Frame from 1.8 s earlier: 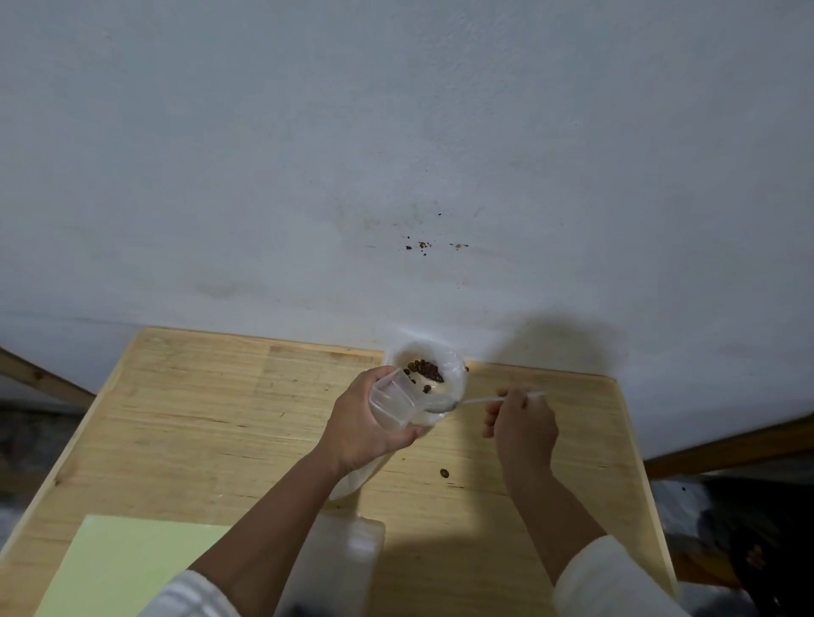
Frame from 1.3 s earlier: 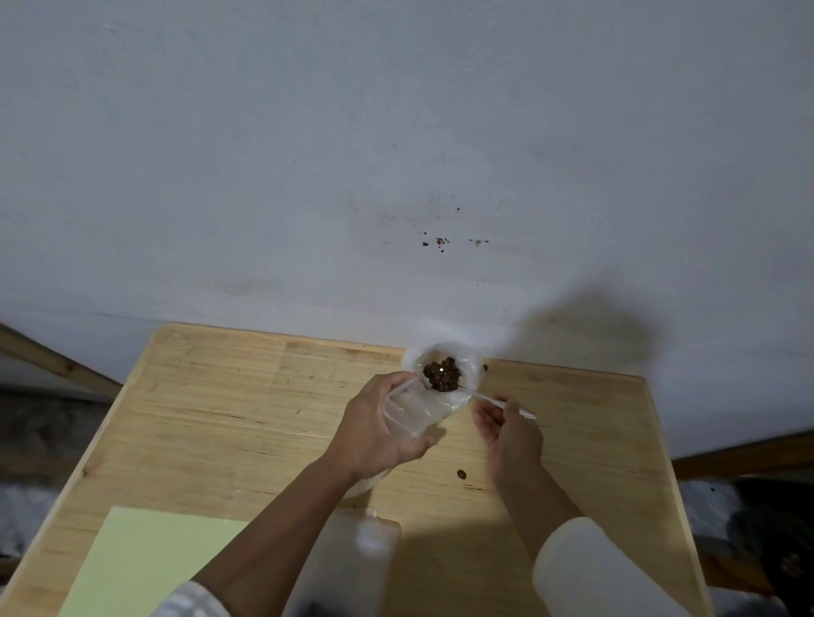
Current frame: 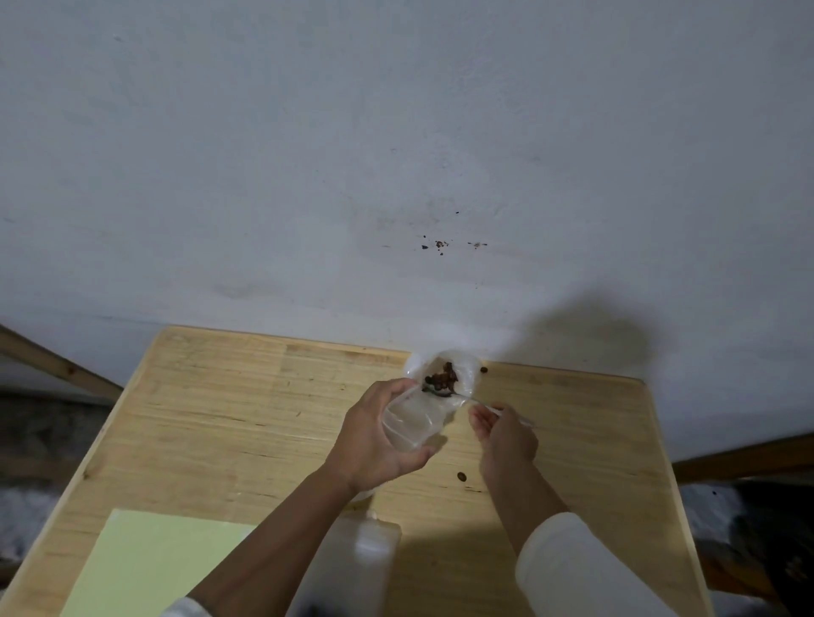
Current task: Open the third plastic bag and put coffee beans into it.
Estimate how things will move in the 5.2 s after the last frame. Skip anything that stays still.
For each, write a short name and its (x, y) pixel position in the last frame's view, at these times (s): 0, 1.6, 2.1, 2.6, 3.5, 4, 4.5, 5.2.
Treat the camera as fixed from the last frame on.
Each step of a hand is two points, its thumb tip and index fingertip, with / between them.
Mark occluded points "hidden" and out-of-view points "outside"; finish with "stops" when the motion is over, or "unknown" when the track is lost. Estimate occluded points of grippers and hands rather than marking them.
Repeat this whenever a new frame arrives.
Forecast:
metal spoon: (477, 403) (470, 407) (473, 404) (476, 401) (477, 378) (472, 393) (477, 396) (487, 394)
coffee beans: (441, 379) (444, 372) (444, 372) (447, 375) (428, 377) (456, 377) (462, 375) (439, 378)
left hand: (441, 451)/(419, 381) (444, 437)/(408, 374) (445, 450)/(417, 382) (436, 435)/(398, 375) (441, 427)/(399, 368) (446, 424)/(403, 370) (447, 420)/(407, 363) (434, 422)/(394, 368)

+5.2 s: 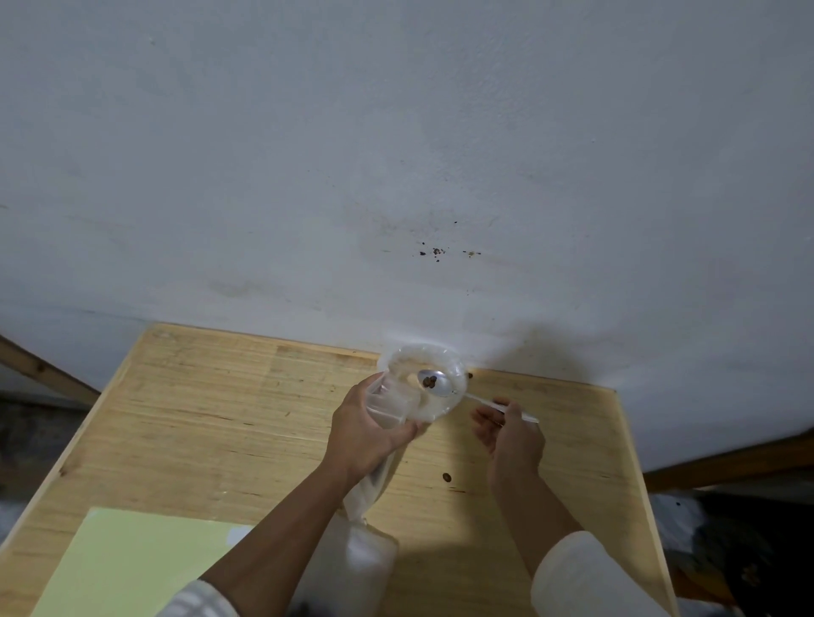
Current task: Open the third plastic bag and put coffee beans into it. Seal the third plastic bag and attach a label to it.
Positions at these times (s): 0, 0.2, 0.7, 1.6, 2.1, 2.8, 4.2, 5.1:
metal spoon: (473, 397) (470, 380) (422, 375) (525, 452) (558, 454) (551, 459) stops
clear zip bag of coffee beans: (384, 439) (377, 436) (367, 429) (423, 442) (466, 492) (512, 518) outside outside
coffee beans: (429, 380) (421, 372) hidden hidden hidden hidden outside outside
left hand: (424, 422)/(386, 370) (413, 417)/(376, 365) (405, 410)/(363, 353) (473, 453)/(434, 365) (510, 494)/(457, 415) (573, 532)/(487, 418) outside outside/(131, 604)
right hand: (509, 406)/(492, 398) (515, 384)/(493, 381) (453, 367)/(431, 369) (540, 512)/(535, 513) (569, 477)/(573, 501) (526, 456)/(520, 464) outside (174, 603)/(161, 593)

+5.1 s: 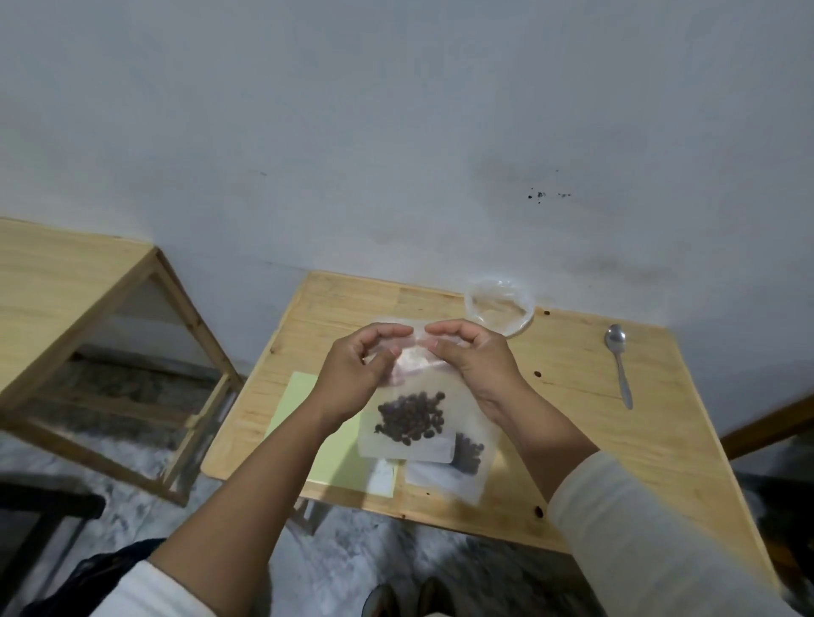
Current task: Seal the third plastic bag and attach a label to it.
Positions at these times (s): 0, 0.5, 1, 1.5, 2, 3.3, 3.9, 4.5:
clear zip bag of coffee beans: (411, 397) (318, 399) (290, 398) (289, 358) (288, 346) (321, 301) (360, 324) (359, 328)
small white label: (392, 420) (392, 420) (352, 378) (301, 326) (304, 313) (334, 274) (366, 311) (365, 311)
coffee beans: (411, 417) (310, 413) (274, 405) (264, 366) (262, 354) (302, 306) (355, 327) (359, 331)
left hand: (397, 344)/(411, 330) (303, 354)/(317, 344) (287, 354)/(302, 343) (283, 307)/(305, 299) (295, 303)/(300, 287) (316, 266)/(320, 251) (348, 321)/(347, 311) (352, 326)/(353, 317)
right hand: (425, 341)/(425, 328) (407, 402)/(404, 401) (401, 393)/(407, 402) (309, 317)/(311, 327) (307, 305)/(311, 314) (338, 310)/(334, 290) (371, 331)/(374, 328) (377, 368)/(389, 353)

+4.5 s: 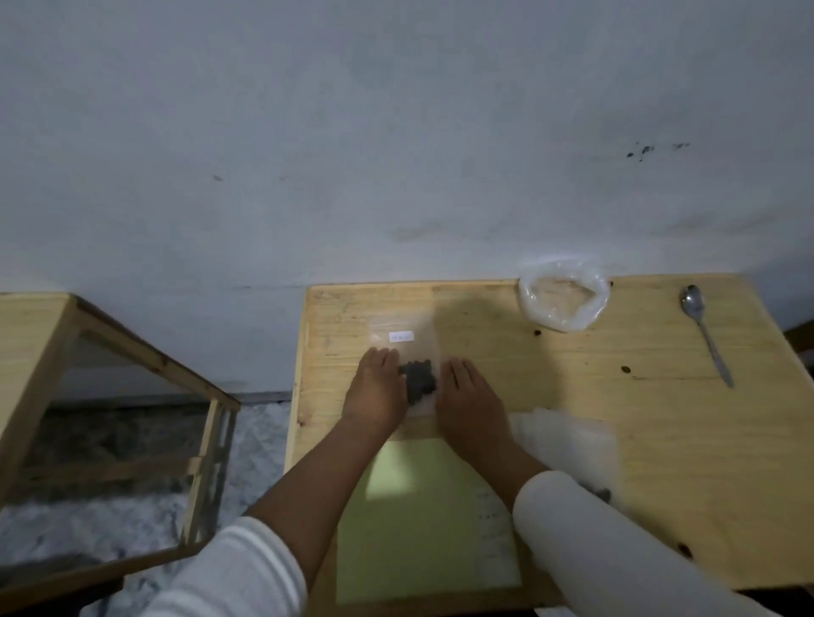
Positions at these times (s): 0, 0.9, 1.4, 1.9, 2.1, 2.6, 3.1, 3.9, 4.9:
clear zip bag of coffee beans: (575, 468) (572, 468) (475, 457) (396, 475) (391, 485) (398, 485) (410, 484) (377, 449) (401, 360)
small white label: (490, 496) (490, 496) (490, 496) (490, 496) (485, 493) (431, 447) (408, 425) (372, 401) (400, 333)
left hand: (399, 368)/(393, 351) (550, 469)/(542, 438) (478, 436)/(484, 409) (386, 450)/(391, 423) (381, 461)/(383, 429) (393, 462)/(394, 421) (409, 448)/(409, 414) (344, 393)/(355, 377) (381, 366)/(372, 353)
right hand: (442, 412)/(448, 385) (611, 473)/(636, 451) (503, 445)/(508, 426) (489, 484)/(488, 471) (497, 483)/(494, 478) (451, 439)/(458, 452) (419, 414)/(432, 413) (414, 422)/(417, 413) (428, 372)/(425, 374)

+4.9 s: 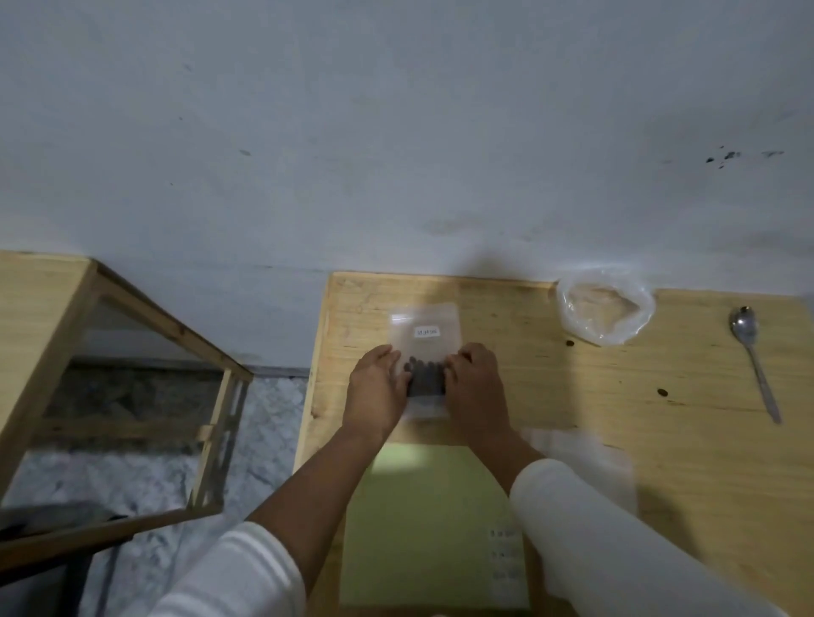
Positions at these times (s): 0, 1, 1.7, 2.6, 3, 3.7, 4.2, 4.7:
clear zip bag of coffee beans: (585, 486) (571, 494) (484, 476) (437, 496) (434, 488) (430, 459) (416, 389) (430, 362)
small white label: hidden hidden hidden (468, 478) (439, 455) (431, 420) (419, 344) (427, 328)
left hand: (405, 365)/(395, 349) (566, 486)/(557, 455) (486, 454)/(497, 427) (426, 465)/(439, 437) (427, 443)/(429, 415) (422, 411)/(423, 383) (406, 344)/(401, 316) (405, 358)/(393, 336)
right hand: (454, 376)/(450, 377) (627, 507)/(636, 490) (542, 470)/(534, 462) (493, 463)/(490, 477) (456, 436)/(458, 449) (478, 453)/(456, 398) (455, 393)/(448, 365) (463, 356)/(455, 344)

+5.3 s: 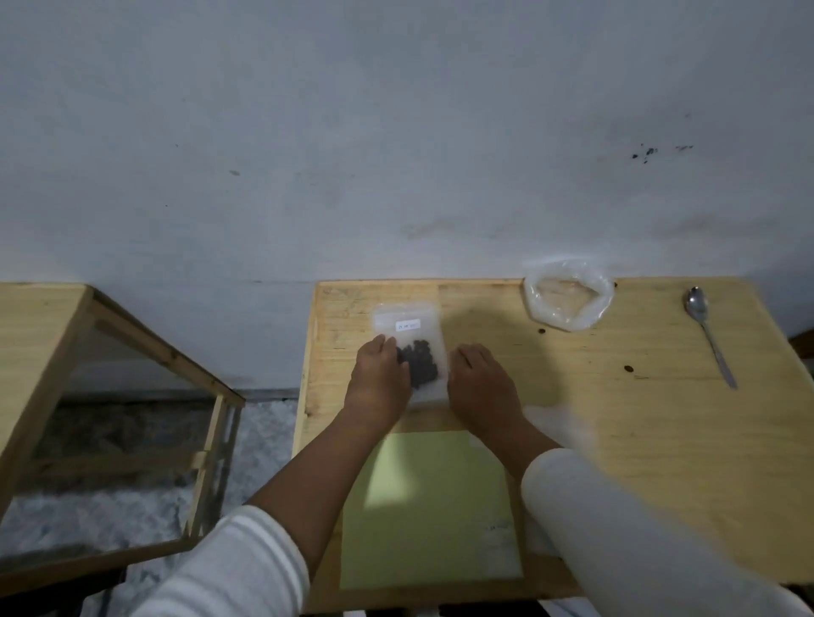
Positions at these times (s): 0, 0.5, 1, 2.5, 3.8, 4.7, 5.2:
clear zip bag of coffee beans: (560, 445) (559, 480) (554, 472) (434, 466) (411, 347) (417, 355) (414, 358)
small white label: (499, 530) hidden hidden (421, 400) (411, 314) (407, 327) (411, 330)
left hand: (400, 358)/(397, 353) (533, 455)/(524, 427) (542, 431)/(546, 405) (423, 413)/(428, 369) (385, 347)/(378, 321) (423, 368)/(424, 366) (528, 464)/(520, 438)
right hand: (457, 377)/(457, 377) (582, 463)/(592, 444) (567, 436)/(585, 403) (438, 393)/(448, 405) (434, 351)/(434, 327) (470, 388)/(477, 374) (580, 470)/(586, 449)

